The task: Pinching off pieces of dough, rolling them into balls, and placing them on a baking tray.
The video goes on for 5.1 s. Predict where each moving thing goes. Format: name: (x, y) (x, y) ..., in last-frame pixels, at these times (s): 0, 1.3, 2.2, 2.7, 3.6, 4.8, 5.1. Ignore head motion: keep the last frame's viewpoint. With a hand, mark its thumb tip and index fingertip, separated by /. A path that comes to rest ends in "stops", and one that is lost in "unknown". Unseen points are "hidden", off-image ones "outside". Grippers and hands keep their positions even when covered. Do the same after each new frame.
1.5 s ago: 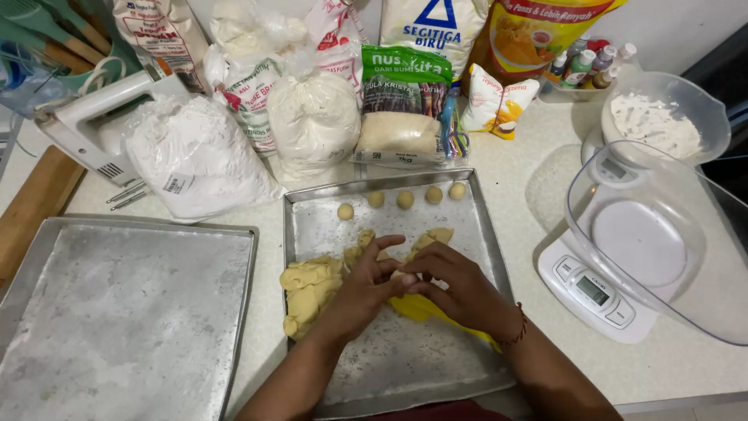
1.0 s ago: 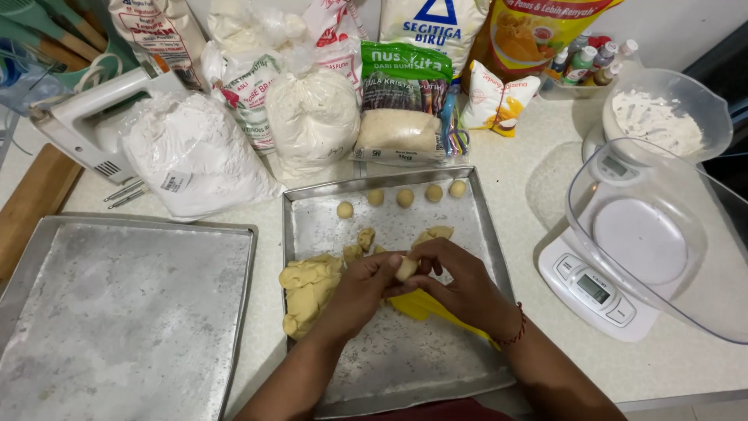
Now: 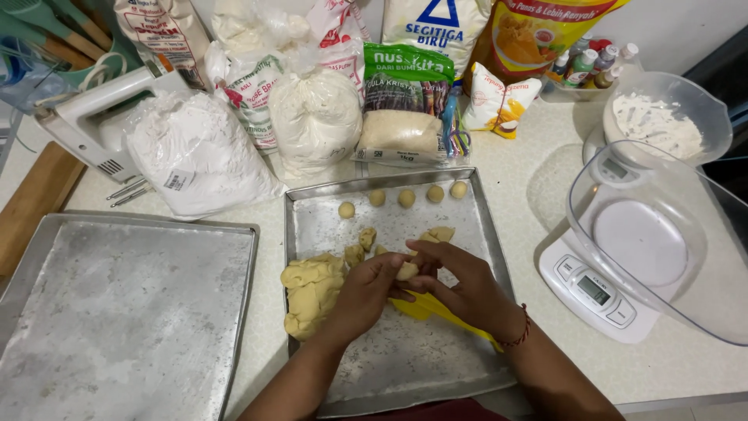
left hand: (397, 254)/(416, 260) (405, 262)/(418, 275) (414, 269)/(418, 247) (418, 275)/(418, 243) (408, 265)/(412, 250) (413, 262)/(419, 248) (417, 269)/(419, 252)
right hand: (411, 278)/(407, 252) (429, 256)/(422, 247) (420, 264)/(418, 256) (420, 267)/(416, 258) (415, 271)/(423, 252) (426, 263)/(419, 258) (418, 264)/(412, 256)

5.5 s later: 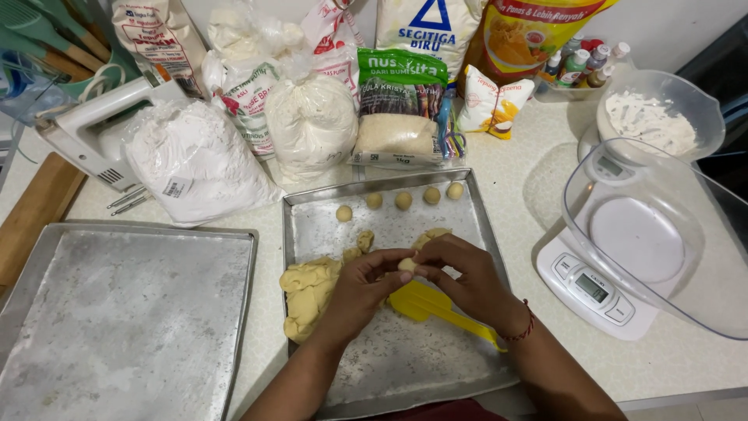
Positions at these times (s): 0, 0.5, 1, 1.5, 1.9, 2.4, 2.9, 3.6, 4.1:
round dough ball: (408, 267) (408, 262) (410, 268) (404, 266) (408, 272) (410, 282) (412, 292) (401, 289) (401, 262)
left hand: (415, 273)/(416, 250) (414, 272)/(413, 248) (422, 282)/(417, 254) (414, 271)/(413, 249) (417, 277)/(420, 254) (409, 269)/(422, 264) (413, 280)/(431, 275) (408, 272)/(417, 287) (381, 252)/(405, 237)
right hand: (418, 263)/(411, 256) (421, 260)/(421, 249) (424, 263)/(416, 261) (419, 262)/(413, 255) (418, 268)/(408, 264) (418, 270)/(412, 266) (417, 283)/(416, 282) (435, 249)/(437, 245) (416, 262)/(412, 252)

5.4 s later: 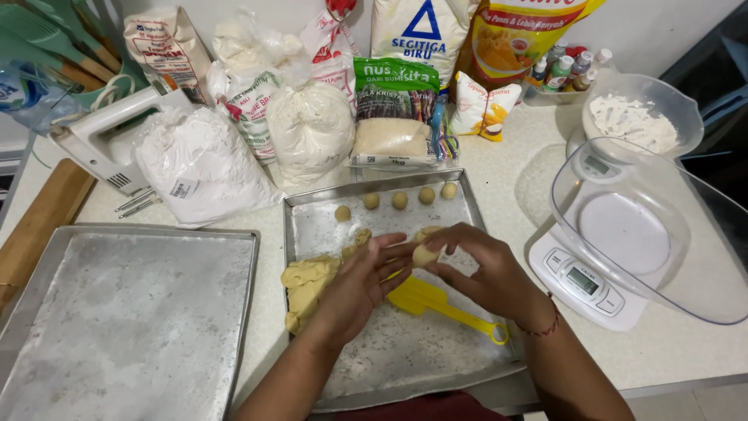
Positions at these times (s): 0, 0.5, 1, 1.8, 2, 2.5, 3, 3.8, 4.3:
round dough ball: (424, 254) (398, 280) hidden hidden hidden hidden hidden hidden hidden
left hand: (372, 236)/(407, 235) (352, 213)/(418, 203) (360, 294)/(345, 221) (318, 219)/(381, 193) (346, 213)/(403, 196) (335, 252)/(358, 207) (300, 206)/(373, 189) (311, 219)/(388, 190) (315, 198)/(418, 189)
right hand: (427, 266)/(428, 244) (388, 269)/(378, 201) (365, 267)/(350, 209) (351, 296)/(327, 250) (366, 255)/(349, 205) (341, 313)/(317, 256) (350, 289)/(362, 271) (364, 306)/(337, 242) (375, 260)/(361, 206)

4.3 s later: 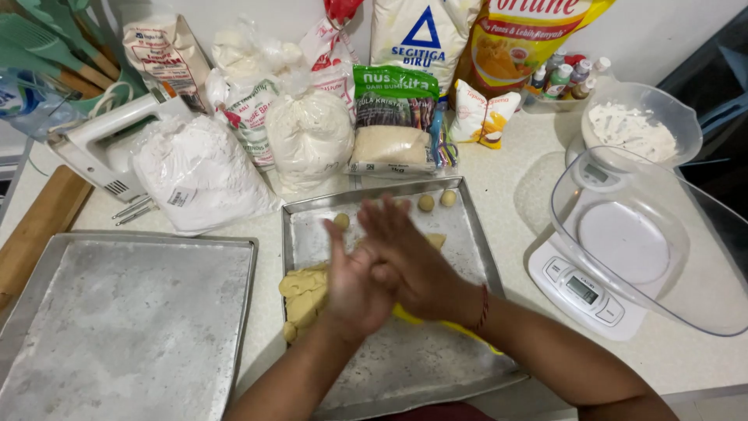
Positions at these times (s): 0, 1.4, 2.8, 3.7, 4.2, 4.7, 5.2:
round dough ball: hidden hidden (380, 273) (381, 273) (400, 237) (406, 245) (342, 221)
left hand: (312, 208)/(415, 199) (339, 226)/(421, 224) (339, 221)/(403, 223) (351, 220)/(409, 221) (380, 226)/(404, 233) (413, 244)/(417, 242) (421, 340)/(420, 293)
right hand: (372, 271)/(358, 216) (365, 278)/(352, 220) (396, 253)/(388, 207) (380, 285)/(371, 258) (400, 248)/(397, 220) (412, 252)/(401, 231) (348, 229)/(345, 222)

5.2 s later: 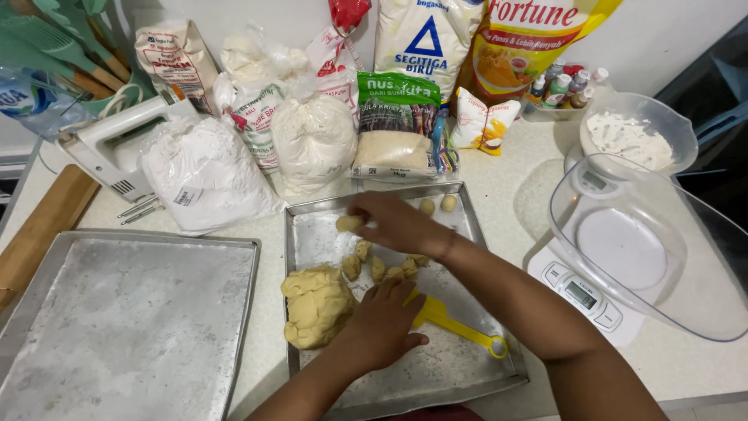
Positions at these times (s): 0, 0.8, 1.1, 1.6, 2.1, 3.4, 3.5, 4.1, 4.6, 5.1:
round dough ball: (347, 222) (302, 225) stops
round dough ball: (345, 224) (342, 224) (328, 216) stops
round dough ball: hidden hidden hidden (353, 203) (346, 215) stops
round dough ball: (402, 211) (402, 211) (402, 211) hidden hidden (364, 214) stops
round dough ball: (427, 207) (427, 207) (427, 207) (427, 207) (427, 207) (427, 207) (420, 208) (387, 212) stops
right hand: (353, 230)/(350, 224) (338, 223)/(336, 218) (332, 224)/(333, 215) (354, 201)/(350, 205) (357, 221)/(340, 210) (370, 221)/(353, 202) (391, 198)/(376, 200) (390, 219)/(387, 211) (450, 202)/(444, 198) (454, 213)/(444, 195)

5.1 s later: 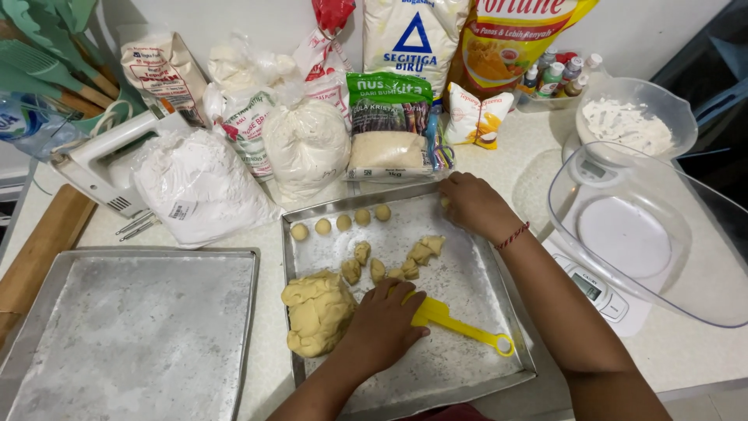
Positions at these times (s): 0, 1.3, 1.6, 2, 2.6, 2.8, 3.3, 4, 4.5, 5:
small rough dough chunk: (432, 243) (633, 228) (609, 236) (613, 240) (613, 240) (613, 240) (613, 240) (616, 244) (435, 268) (414, 283)
left hand: (426, 331)/(423, 295) (428, 331)/(425, 307) (429, 335)/(425, 310) (428, 336)/(424, 310) (427, 336)/(424, 309) (426, 336)/(423, 309) (427, 336)/(423, 310) (426, 337)/(423, 310) (418, 296)/(414, 265) (404, 291)/(401, 281)
right hand: (452, 209)/(440, 192) (630, 236)/(641, 227) (619, 240)/(617, 228) (667, 229)/(678, 215) (661, 227)/(671, 213) (657, 227)/(669, 213) (634, 232)/(643, 219) (609, 245)/(620, 239) (434, 282)/(425, 267) (408, 290)/(394, 279)

